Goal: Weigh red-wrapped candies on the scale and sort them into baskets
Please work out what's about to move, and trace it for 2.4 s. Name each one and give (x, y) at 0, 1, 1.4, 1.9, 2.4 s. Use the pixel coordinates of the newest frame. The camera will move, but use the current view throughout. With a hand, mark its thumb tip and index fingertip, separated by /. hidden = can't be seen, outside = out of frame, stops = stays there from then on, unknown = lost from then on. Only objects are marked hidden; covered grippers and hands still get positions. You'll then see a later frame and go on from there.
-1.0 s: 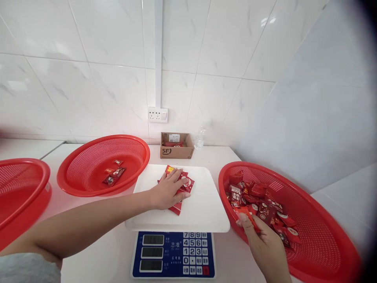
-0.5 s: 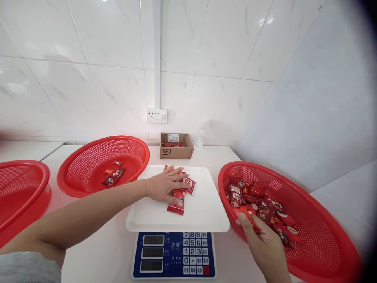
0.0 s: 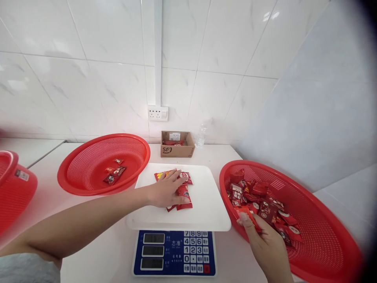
red candy packet: (184, 200) (191, 195) stops
left hand: (191, 201)/(188, 177) (195, 201)/(193, 183) (189, 199)/(192, 183) stops

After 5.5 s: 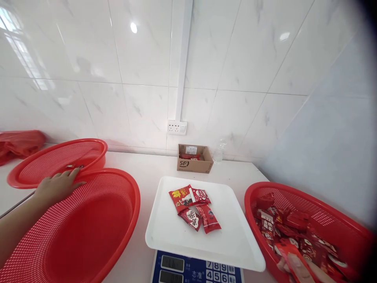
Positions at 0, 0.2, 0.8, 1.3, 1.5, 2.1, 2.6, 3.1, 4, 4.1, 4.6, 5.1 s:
red plastic basket: (74, 232) (82, 220) (109, 192) (132, 168) (138, 166) stops
red and yellow candy packet: (180, 197) (180, 197) (180, 197) (180, 197) (180, 197) (180, 197) (188, 194) (157, 158) (139, 175) stops
dark red and white candy packet: (191, 217) (191, 217) (191, 217) (191, 217) (191, 217) (191, 217) (191, 217) (191, 217) (209, 227) (211, 226) (214, 207) (200, 188)
red candy packet: (209, 219) (209, 219) (209, 219) (209, 219) (209, 219) (209, 219) (209, 219) (209, 219) (217, 223) (218, 224) hidden hidden
left hand: (86, 177)/(79, 167) (89, 168)/(82, 164) (94, 164)/(88, 158) (109, 159)/(105, 157) (114, 165)/(111, 162) (132, 167)/(130, 172) (188, 203)/(192, 189) (161, 164)/(164, 160) (204, 229)/(216, 221) (208, 230)/(213, 222) (210, 213)/(217, 198) (193, 191)/(203, 181)

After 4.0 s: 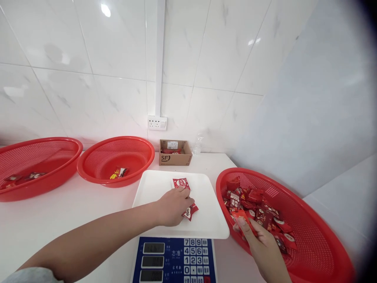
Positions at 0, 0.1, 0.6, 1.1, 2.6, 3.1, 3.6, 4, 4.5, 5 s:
dark red and white candy packet: (187, 211) (189, 211) (192, 194) (179, 179) (104, 172) stops
small orange-red candy: (239, 216) (239, 216) (240, 216) (240, 218) (141, 202) (147, 205) (170, 204) stops
small red and black candy: hidden hidden hidden hidden hidden hidden hidden (259, 207) (262, 203) (197, 205)
left hand: (182, 213)/(192, 206) (186, 214)/(190, 207) (188, 199)/(194, 185) (173, 182)/(182, 172) (119, 198)/(122, 193) (134, 218)/(143, 205) (131, 233)/(143, 211) (129, 224)/(140, 210) (129, 216)/(138, 207) (127, 212)/(136, 206)
right hand: (238, 217)/(234, 227) (238, 217)/(235, 227) (238, 217)/(233, 223) (237, 218)/(232, 222) (231, 197)/(228, 188) unknown

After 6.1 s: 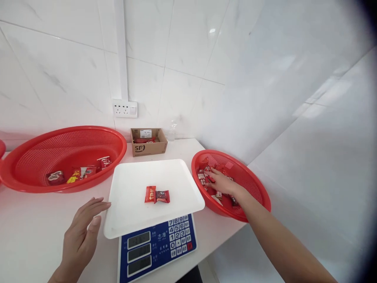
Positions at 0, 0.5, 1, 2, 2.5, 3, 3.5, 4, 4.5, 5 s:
small orange-red candy: (151, 194) (151, 194) (151, 194) (151, 194) (151, 194) (151, 196) (148, 207) (149, 202) (149, 203) (153, 205)
dark red packet with gold lettering: hidden hidden hidden (172, 179) (155, 178) (132, 176) (142, 172) (148, 178) (148, 183) (152, 184)
pink-red candy with gold end: hidden hidden hidden (184, 186) (166, 171) (163, 186) (164, 185) (162, 185) stops
right hand: (206, 182)/(203, 171) (208, 185)/(208, 183) (211, 185)/(211, 182) (179, 167)/(175, 162) (160, 170)/(155, 163) (166, 204)/(158, 192) (170, 196)/(160, 193) (162, 202)/(153, 184) (167, 201)/(157, 194) (170, 198)/(157, 193)

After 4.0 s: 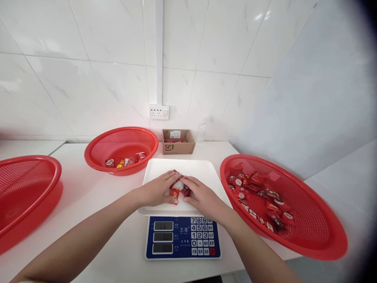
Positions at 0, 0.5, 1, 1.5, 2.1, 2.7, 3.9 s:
red plastic basket: (121, 150) (121, 150) (121, 150) (121, 150) (125, 149) (104, 156) (101, 163)
left hand: (181, 201)/(183, 175) (175, 199)/(182, 176) (181, 198)/(187, 179) (184, 197)/(187, 178) (135, 165)/(134, 159) (106, 173)/(105, 172) (69, 168)/(53, 164)
right hand: (186, 197)/(179, 179) (191, 197)/(181, 188) (194, 195)/(181, 187) (213, 195)/(207, 187) (245, 205)/(240, 197) stops

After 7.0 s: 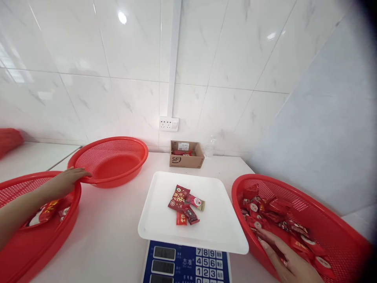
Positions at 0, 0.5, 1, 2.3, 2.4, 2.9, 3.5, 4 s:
red plastic basket: (109, 162) (111, 168) (115, 173) stops
small orange-red candy: (181, 218) (181, 218) (181, 218) (183, 221) (183, 222) (174, 215) (168, 227) (133, 176)
small red and black candy: (190, 215) (190, 215) (190, 215) (203, 217) (204, 217) (203, 214) (183, 237) (139, 176)
left hand: (72, 184)/(90, 177) (114, 188)/(123, 181) (142, 188)/(145, 179) (184, 230)/(186, 223) (185, 228)/(186, 226) (181, 205)/(178, 205) (182, 228)/(177, 231) (139, 173)/(140, 171)
right hand: (263, 243)/(256, 230) (262, 243)/(256, 231) (262, 243)/(255, 230) (211, 222)/(198, 213) (213, 220)/(201, 207) (211, 213)/(205, 209) (181, 233)/(179, 231) (199, 215)/(193, 200)

